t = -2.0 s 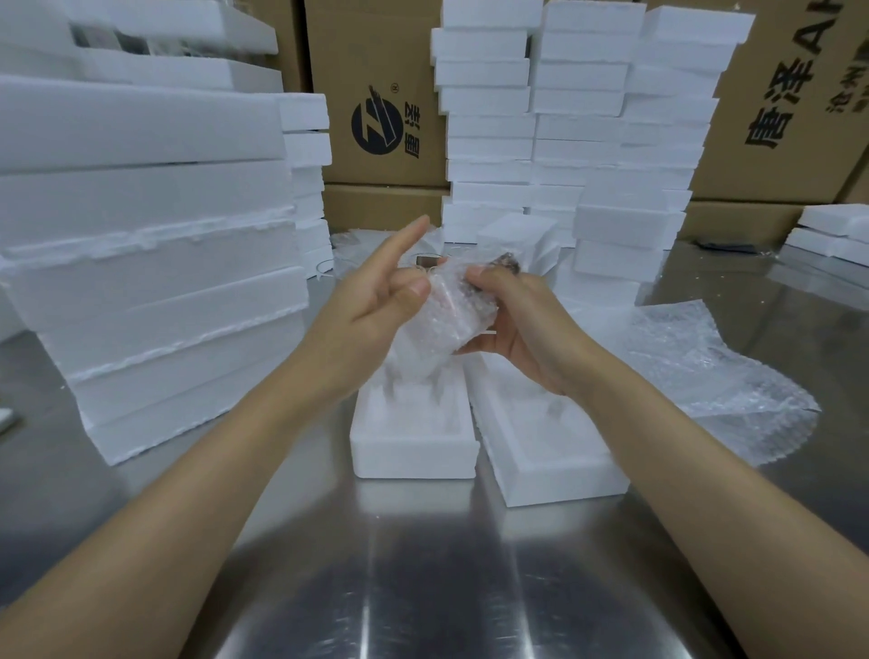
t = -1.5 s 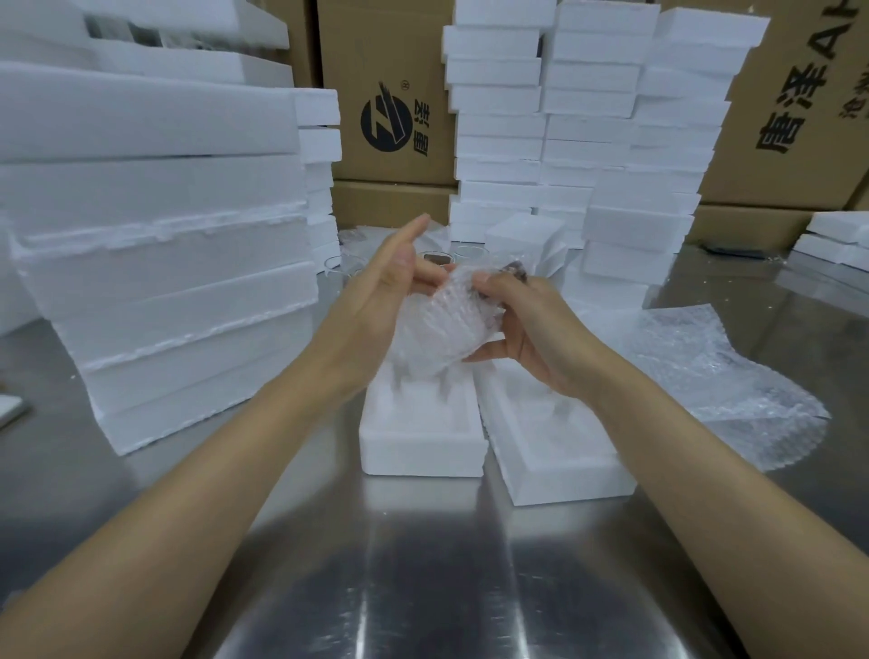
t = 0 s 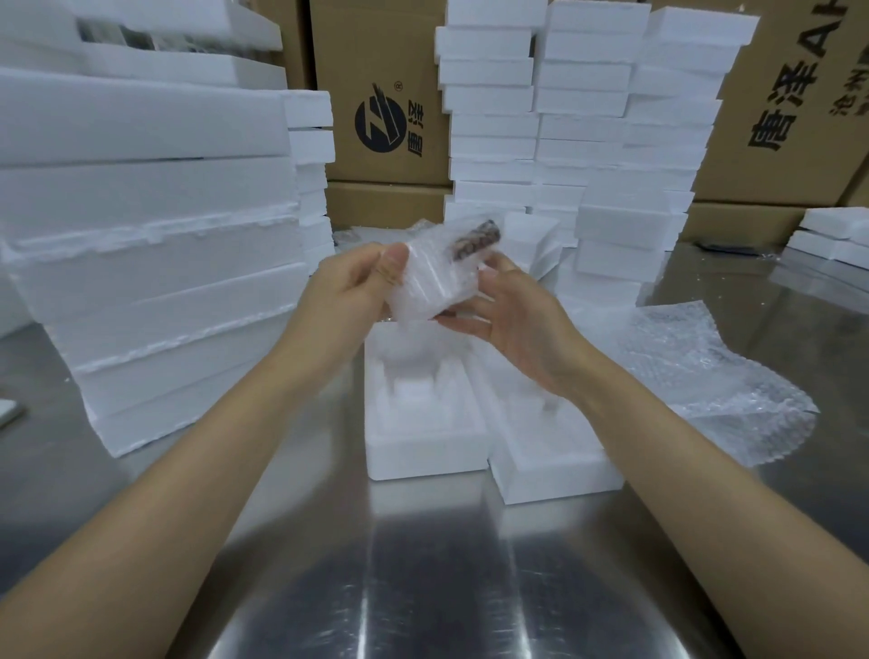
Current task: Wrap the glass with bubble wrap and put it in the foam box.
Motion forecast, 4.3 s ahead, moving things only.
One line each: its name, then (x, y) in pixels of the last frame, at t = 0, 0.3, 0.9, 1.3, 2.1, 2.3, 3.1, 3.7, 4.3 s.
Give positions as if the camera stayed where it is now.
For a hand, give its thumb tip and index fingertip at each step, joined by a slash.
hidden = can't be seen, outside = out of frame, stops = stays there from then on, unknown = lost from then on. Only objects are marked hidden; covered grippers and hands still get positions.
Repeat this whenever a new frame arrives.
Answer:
bubble-wrapped glass with wooden handle: (440, 272) (436, 296) (428, 330) (418, 326) (424, 323) (426, 323) (444, 323) (452, 325) (449, 330)
white foam box base: (425, 408) (425, 408) (419, 377) (432, 365) (386, 389) (457, 352) (479, 361) stops
white foam box lid: (547, 435) (547, 435) (547, 435) (547, 435) (476, 353) (495, 213) (504, 226) (482, 250) (465, 279)
left hand: (409, 243)/(423, 276) (420, 259)/(417, 304) (437, 302)/(420, 329) (426, 330)/(398, 327) (414, 381)/(389, 283) (404, 363)/(414, 276) (442, 316)/(433, 259) (447, 312)/(438, 255) (350, 237)/(372, 231)
right hand: (469, 273)/(445, 254) (481, 353)/(436, 343) (465, 357)/(462, 342) (473, 358)/(462, 334) (526, 282)/(536, 275) (583, 215)/(602, 219) (562, 238)/(590, 230) (543, 265)/(567, 209) (540, 292)/(541, 239)

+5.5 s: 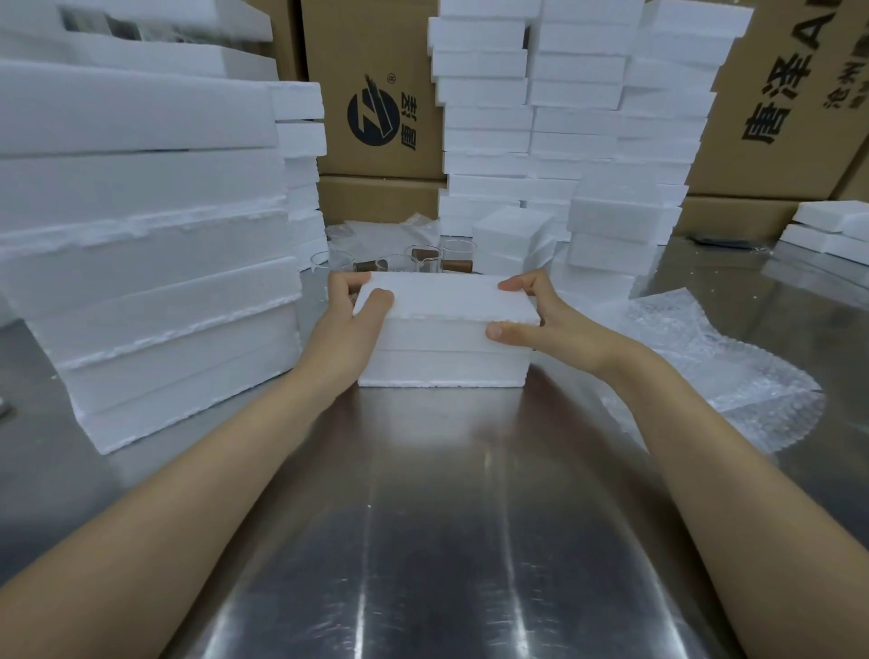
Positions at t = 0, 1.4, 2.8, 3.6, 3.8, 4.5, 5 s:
white foam box base: (443, 364) (457, 330) (546, 294) (554, 320) (544, 311) stops
white foam box lid: (443, 312) (439, 278) (560, 260) (567, 266) (532, 265) stops
white foam box base: (516, 224) (516, 224) (516, 224) (516, 224) (516, 224) (489, 232) (501, 226)
left hand: (383, 284)/(374, 276) (413, 276)/(396, 282) (553, 277)/(488, 285) (548, 320)/(522, 294) (442, 322)/(456, 306) (416, 335)/(437, 334) (422, 342)/(445, 340)
right hand: (488, 326)/(497, 287) (523, 332)/(516, 278) (602, 267)/(597, 256) (599, 275)/(605, 266) (578, 249)/(596, 191) (504, 249)/(481, 205) (512, 226)/(496, 192)

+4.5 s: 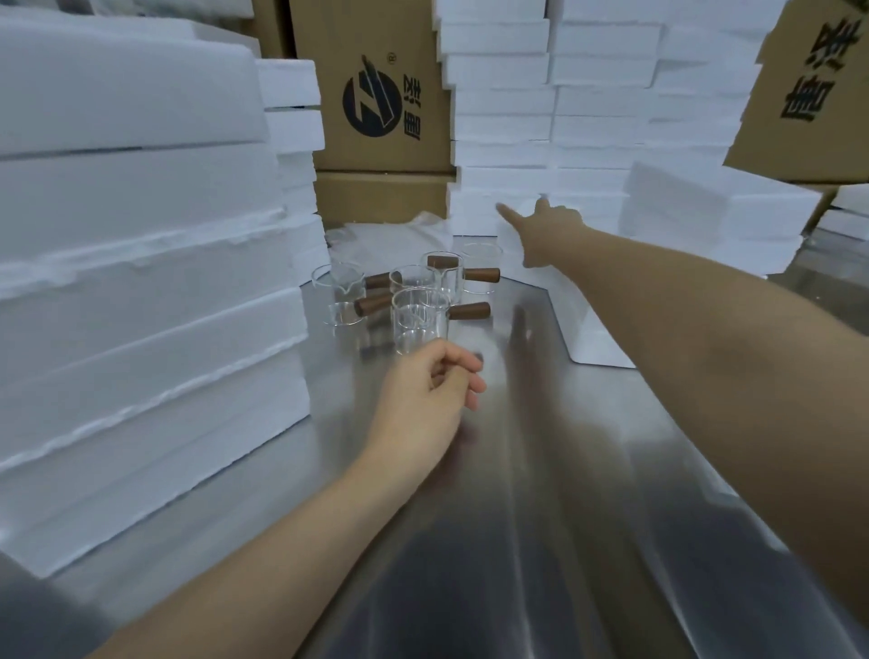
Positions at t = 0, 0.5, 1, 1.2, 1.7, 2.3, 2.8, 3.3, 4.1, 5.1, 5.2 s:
white foam box base: (516, 234) (531, 227) (493, 264) (507, 471) (503, 442) (496, 430) (488, 455) (492, 494) stops
white foam box lid: (521, 268) (521, 268) (521, 268) (521, 268) (524, 264) (501, 176) (610, 408) (647, 482) stops
glass cup with wooden handle: (421, 319) (421, 319) (421, 319) (421, 319) (421, 319) (421, 319) (421, 319) (418, 312) (394, 302) (354, 250) (348, 244)
bubble wrap sheet: outside outside outside outside outside outside outside outside outside (594, 245) (521, 270)
left hand: (450, 371)/(478, 373) (458, 379)/(489, 381) (443, 317)/(404, 263) (475, 344)/(486, 323) (451, 358)/(477, 413) (431, 347)/(462, 395) (422, 394)/(467, 358) (436, 346)/(459, 369) (432, 303)/(377, 274) (358, 249)/(394, 275) (363, 245)/(396, 271)
right hand: (534, 253)/(504, 203) (543, 226)/(522, 186) (587, 262)/(584, 270) (560, 455)/(565, 501) (521, 244)/(522, 251) (530, 172)/(507, 142) (724, 522)/(570, 459) (437, 303)/(424, 291) (423, 249)/(395, 253) (685, 151)/(650, 137) (607, 236)/(578, 228)

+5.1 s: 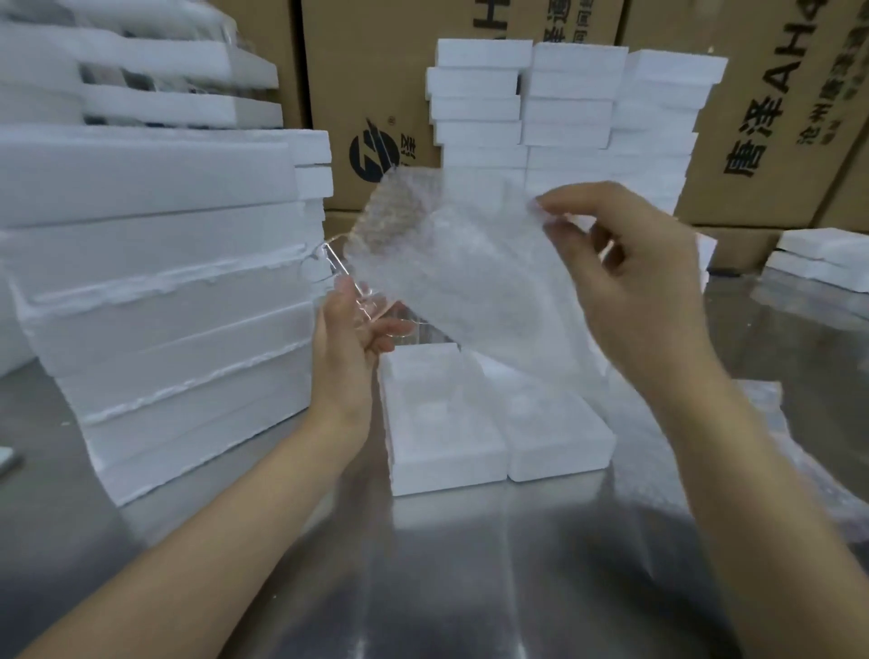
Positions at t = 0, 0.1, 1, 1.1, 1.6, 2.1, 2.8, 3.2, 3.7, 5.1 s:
glass cup with wooden handle: (353, 276) (348, 271) (444, 299) (468, 275) (508, 302) (526, 277) (487, 379) (494, 310) (454, 377) hidden
bubble wrap sheet: (475, 272) (456, 287) (457, 359) (462, 347) (466, 358) (471, 369) (441, 348) (455, 347) (442, 358) (499, 312)
left hand: (356, 274)/(381, 293) (359, 271)/(381, 289) (472, 344)/(420, 249) (458, 350)/(409, 254) (406, 318)/(427, 318) (466, 338)/(414, 355) (399, 302)/(411, 295) (449, 327)/(437, 300) (438, 301)/(420, 326) (534, 398)/(536, 339)
right hand: (552, 219)/(532, 210) (526, 269)/(506, 263) (482, 320)/(472, 317) (505, 297)/(495, 297) (547, 264)/(535, 273) (551, 261)/(552, 257) (491, 328)/(500, 355) (524, 287)/(507, 305) (480, 327)/(479, 359) unknown

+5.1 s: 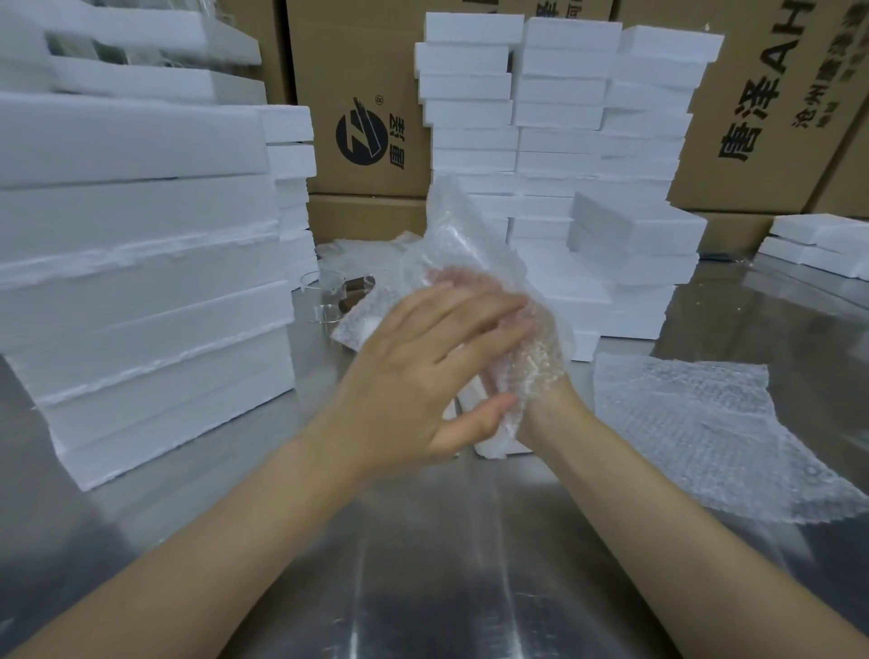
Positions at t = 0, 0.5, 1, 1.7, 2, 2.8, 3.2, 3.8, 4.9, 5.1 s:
glass cup with wooden handle: hidden (448, 305) (418, 311) (450, 331) (443, 338) (462, 336) (462, 326) (449, 332) (436, 328) (422, 329)
bubble wrap sheet: (475, 285) (475, 310) (459, 332) (464, 307) (464, 314) (462, 322) (462, 318) (449, 327) (436, 314) (422, 315)
left hand: (514, 376)/(518, 316) (402, 243)/(381, 201) (426, 294)/(405, 292) (463, 316)/(458, 295) (450, 322)/(451, 307) (486, 364)/(466, 297) (493, 358)/(480, 286) (454, 339)/(433, 253) (420, 308)/(413, 313) (410, 314)/(393, 329)

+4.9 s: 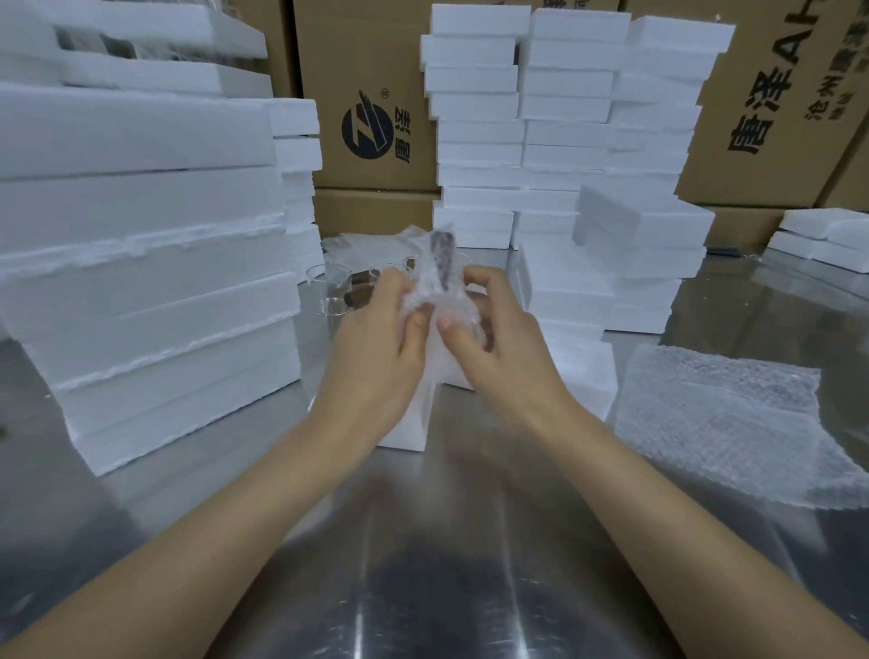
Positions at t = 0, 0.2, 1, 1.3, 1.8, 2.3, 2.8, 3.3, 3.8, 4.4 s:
glass cup with wooden handle: (440, 319) (426, 320) (442, 336) (452, 325) (443, 349) (433, 360) (462, 321) (443, 329) (446, 317) (442, 334)
bubble wrap sheet: (440, 306) (426, 307) (439, 320) (449, 308) (440, 339) (433, 360) (462, 304) (446, 305) (446, 301) (442, 320)
left hand: (424, 299)/(418, 305) (414, 306)/(397, 320) (444, 308)/(476, 313) (468, 314)/(472, 324) (406, 271)/(424, 264) (412, 282)/(430, 302) (466, 314)/(463, 263) (420, 308)/(432, 321) (447, 311)/(437, 300) (438, 310)/(431, 318)
right hand: (437, 312)/(443, 283) (439, 302)/(430, 294) (451, 309)/(427, 280) (474, 318)/(438, 300) (462, 328)/(443, 327) (458, 345)/(420, 333) (480, 305)/(462, 268) (436, 302)/(447, 250) (453, 302)/(446, 272) (446, 314)/(436, 305)

